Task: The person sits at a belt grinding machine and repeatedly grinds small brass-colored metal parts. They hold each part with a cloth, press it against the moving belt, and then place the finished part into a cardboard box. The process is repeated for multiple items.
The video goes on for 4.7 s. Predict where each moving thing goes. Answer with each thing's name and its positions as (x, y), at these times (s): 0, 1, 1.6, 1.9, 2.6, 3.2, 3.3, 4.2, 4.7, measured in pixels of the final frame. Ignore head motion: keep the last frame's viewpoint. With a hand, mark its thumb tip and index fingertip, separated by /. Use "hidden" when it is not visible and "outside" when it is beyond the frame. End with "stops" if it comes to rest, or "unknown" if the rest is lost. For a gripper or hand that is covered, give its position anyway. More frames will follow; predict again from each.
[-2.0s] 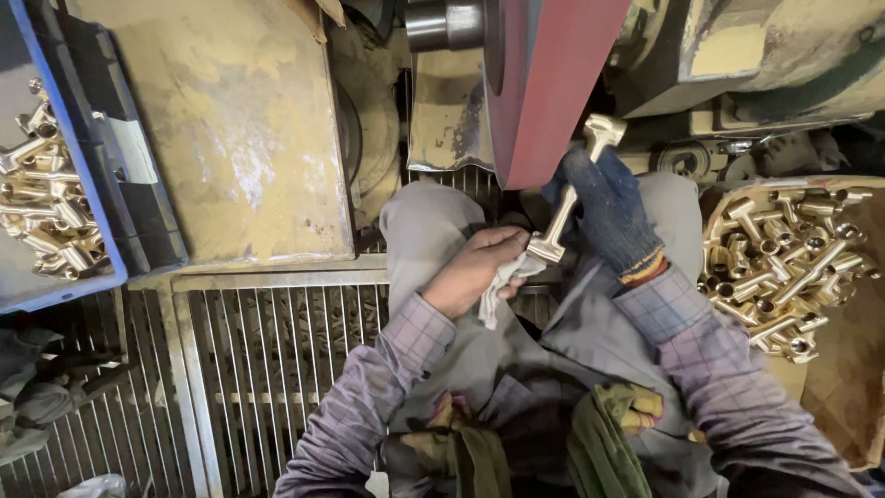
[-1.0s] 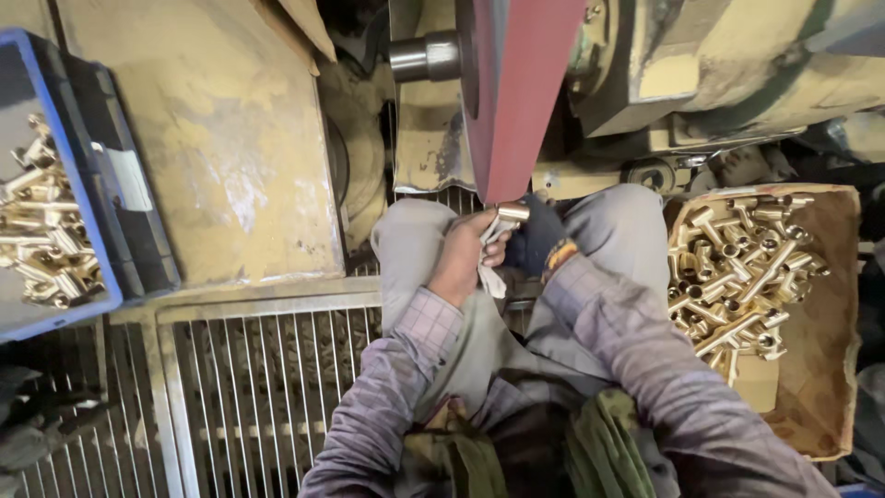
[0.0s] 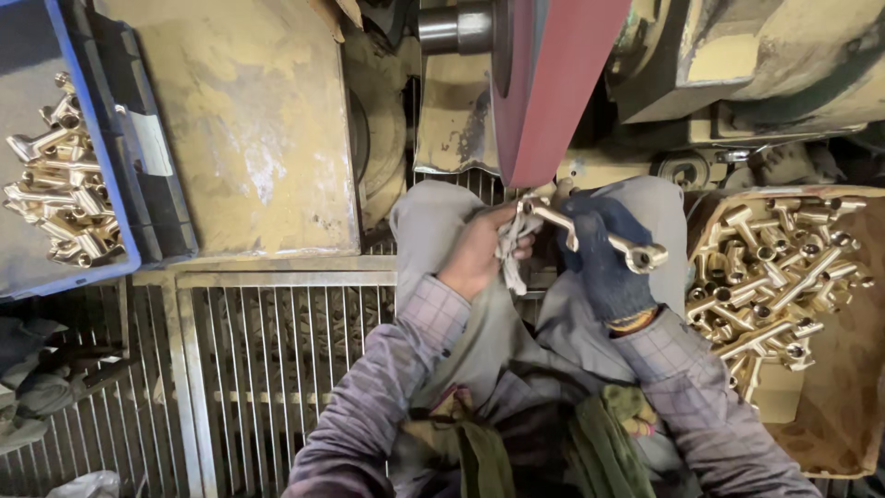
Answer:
brass fitting with T-shaped ends: (581, 230) (590, 288) (585, 160) (577, 143) (622, 335) (566, 164) (540, 196) (600, 253) (585, 232)
small white cloth: (513, 246) (513, 273) (517, 247) (523, 241) (517, 319) (501, 256) (510, 246) (508, 275) (511, 247)
left hand: (515, 207)/(540, 205) (522, 231)/(550, 233) (518, 203)/(541, 204) (519, 195)/(538, 199) (537, 291)/(555, 294) (515, 216)/(531, 222) (519, 199)/(538, 204) (508, 245)/(534, 239) (517, 207)/(537, 204)
right hand: (581, 213)/(571, 210) (588, 293)/(576, 273) (570, 143)/(575, 139) (558, 130)/(566, 126) (628, 352)/(595, 301) (569, 125)/(567, 141) (552, 116)/(551, 129) (597, 256)/(579, 248) (583, 216)/(576, 211)

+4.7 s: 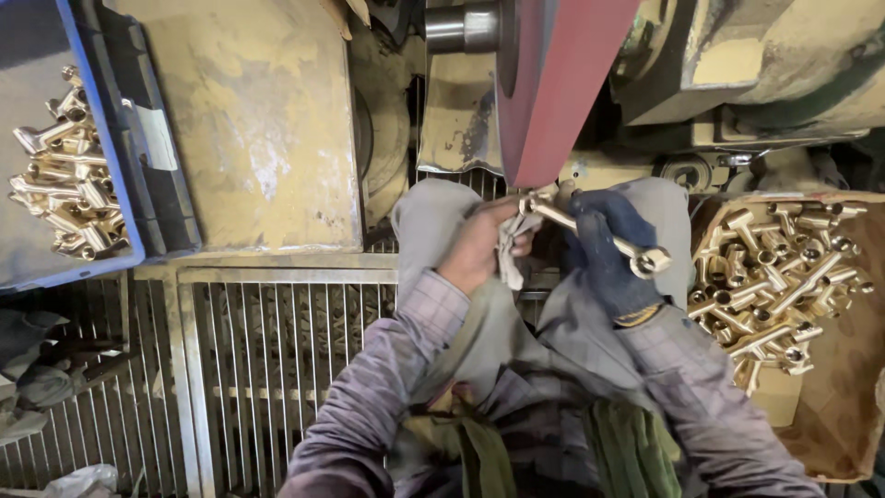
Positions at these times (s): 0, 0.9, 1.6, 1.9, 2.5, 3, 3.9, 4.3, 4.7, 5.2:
brass fitting with T-shaped ends: (586, 231) (579, 255) (589, 181) (578, 144) (602, 244) (599, 303) (538, 247) (527, 232) (528, 214) (530, 226)
small white cloth: (512, 245) (515, 252) (519, 256) (528, 237) (525, 284) (501, 299) (507, 249) (497, 228) (498, 212) (502, 222)
left hand: (519, 205)/(539, 203) (526, 210)/(549, 211) (518, 217)/(542, 212) (521, 194)/(541, 197) (528, 270)/(541, 242) (499, 280)/(515, 273) (528, 248)/(535, 238) (516, 205)/(522, 212) (512, 193)/(519, 200) (522, 219)/(527, 218)
right hand: (585, 214)/(579, 209) (591, 250)/(568, 244) (588, 159)/(595, 177) (571, 108)/(567, 137) (627, 221)/(604, 215) (578, 325)/(573, 295) (525, 275)/(532, 246) (510, 252)/(509, 255) (510, 233)/(505, 243) (515, 258)/(520, 225)

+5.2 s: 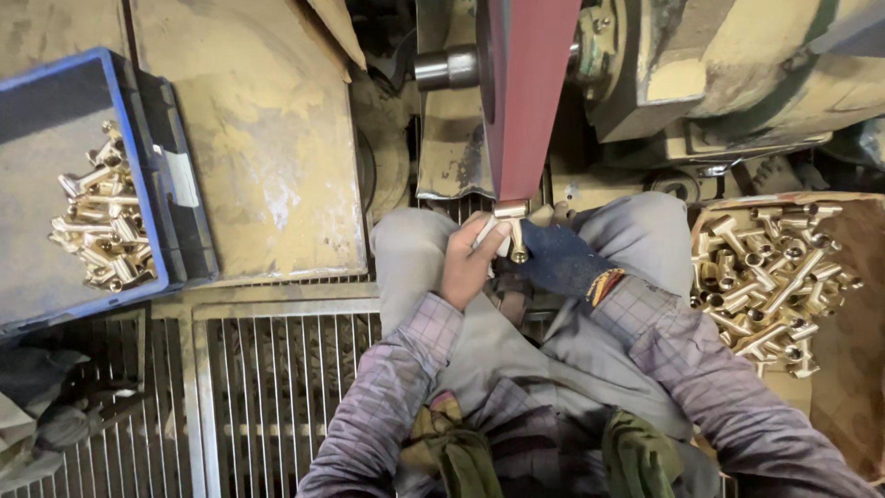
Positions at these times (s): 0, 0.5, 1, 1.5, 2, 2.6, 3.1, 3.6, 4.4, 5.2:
brass fitting with T-shaped ends: (516, 235) (512, 234) (513, 231) (509, 227) (540, 256) (534, 280) (519, 243) (521, 250) (510, 231) (515, 238)
small white cloth: (488, 232) (500, 271) (487, 230) (498, 277) (502, 257) (502, 271) (494, 220) (495, 219) (501, 268) (490, 245)
left hand: (506, 228)/(511, 228) (489, 214)/(499, 212) (502, 225)/(508, 221) (495, 214)/(504, 215) (503, 253)/(516, 246) (525, 277)/(524, 272) (509, 217)/(507, 226) (511, 220)/(518, 225) (498, 212)/(509, 211) (499, 211)/(506, 214)
right hand: (504, 267)/(508, 237) (503, 239)/(503, 245) (510, 263)/(513, 229) (500, 247)/(495, 245) (526, 299)/(528, 258) (517, 308)/(514, 279) (501, 260)/(500, 254) (505, 266)/(501, 262) (496, 232)/(504, 253) (498, 246)/(501, 248)

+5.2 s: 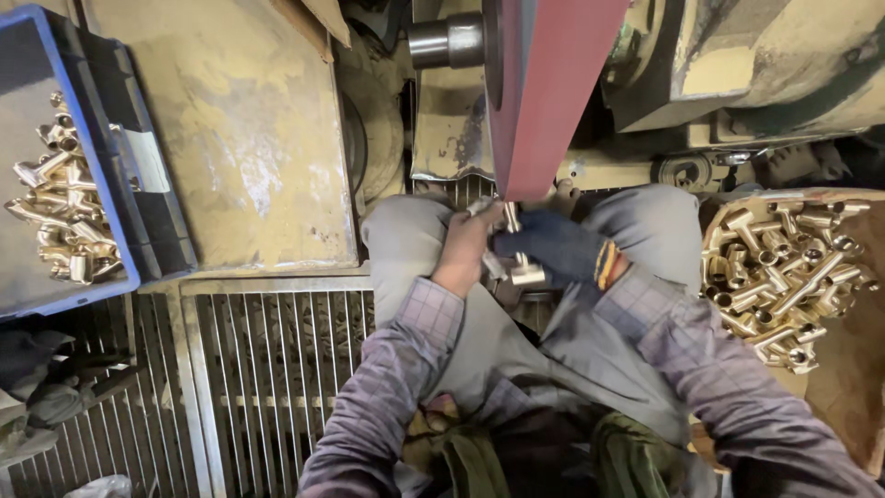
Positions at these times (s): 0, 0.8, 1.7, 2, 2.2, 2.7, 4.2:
brass fitting with T-shaped ends: (516, 235) (544, 284) (584, 235) (557, 173) (532, 200) (531, 211) (564, 179)
small white cloth: (488, 241) (462, 283) (509, 308) (502, 264) (509, 247) (510, 251) (517, 245)
left hand: (499, 205)/(506, 207) (484, 283)/(496, 260) (524, 271)/(538, 281) (514, 225)/(530, 232) (514, 205)/(531, 212) (515, 209)/(526, 219) (511, 207)/(526, 206)
right hand: (497, 247)/(501, 247) (542, 315)/(530, 278) (584, 214)/(573, 228) (554, 138)/(542, 153) (533, 122)/(524, 138) (529, 167)/(517, 182) (555, 178)/(554, 140)

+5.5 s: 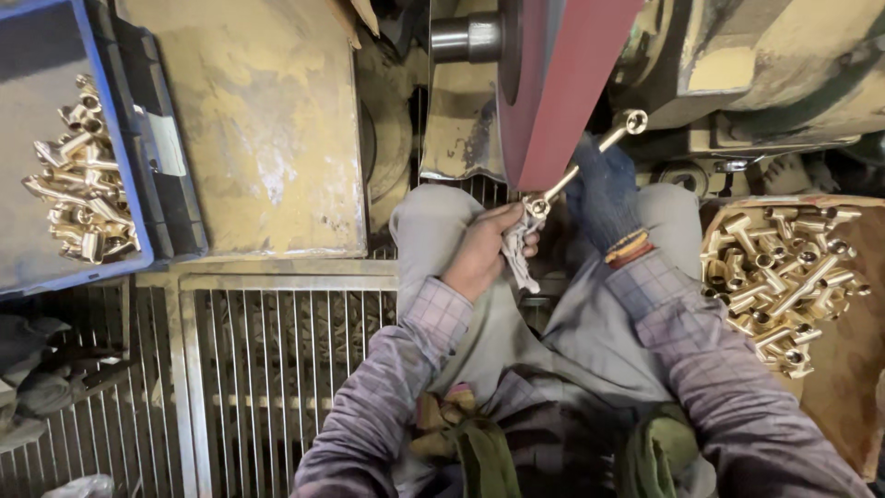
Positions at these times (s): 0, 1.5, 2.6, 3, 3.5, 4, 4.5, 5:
brass fitting with T-shaped ends: (584, 163) (600, 270) (548, 217) (590, 300) (581, 224) (569, 160) (591, 309) (598, 208)
small white cloth: (519, 249) (515, 322) (519, 246) (512, 295) (524, 240) (526, 231) (526, 279) (525, 277)
left hand: (522, 206)/(545, 206) (535, 290)/(552, 291) (522, 208)/(538, 224) (517, 265)/(542, 263) (527, 204)/(550, 203) (523, 201)/(539, 201) (536, 245)/(562, 257) (522, 236)/(546, 234)
right hand: (579, 133)/(572, 162) (614, 238)/(595, 244) (563, 193)/(552, 213) (595, 295)/(589, 258) (583, 204)/(574, 206) (562, 145)/(565, 127) (584, 317)/(578, 284) (604, 182)/(595, 197)

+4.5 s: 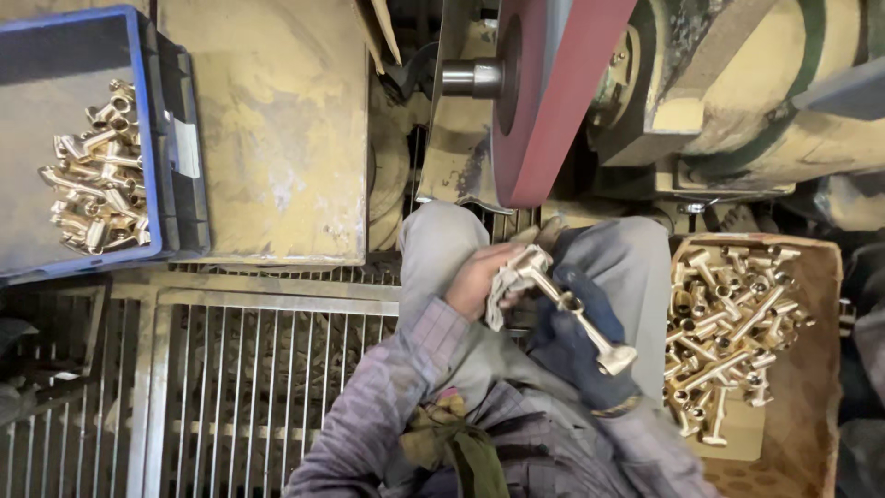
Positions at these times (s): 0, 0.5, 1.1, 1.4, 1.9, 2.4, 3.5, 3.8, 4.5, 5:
brass fitting with T-shaped ends: (568, 304) (572, 215) (552, 157) (555, 219) (549, 327) (353, 313) hidden hidden hidden hidden
small white cloth: (509, 282) (508, 280) (512, 245) (494, 271) (484, 318) (286, 341) (478, 310) (505, 335) (510, 336) (514, 341)
left hand: (517, 251)/(541, 262) (505, 242)/(526, 241) (505, 210)/(521, 215) (494, 242)/(515, 239) (484, 325)/(479, 282) (290, 335)/(284, 312) (472, 295)/(490, 288) (508, 319)/(524, 317) (523, 308)/(524, 318) (529, 313)/(527, 326)
right hand: (563, 307)/(557, 279) (576, 189)/(568, 206) (541, 139)/(531, 168) (568, 199)/(548, 220) (577, 325)/(541, 306) (455, 363)/(434, 357) (634, 326)/(611, 316) (736, 410)/(718, 409) (665, 416)/(674, 407) (662, 422)/(674, 423)

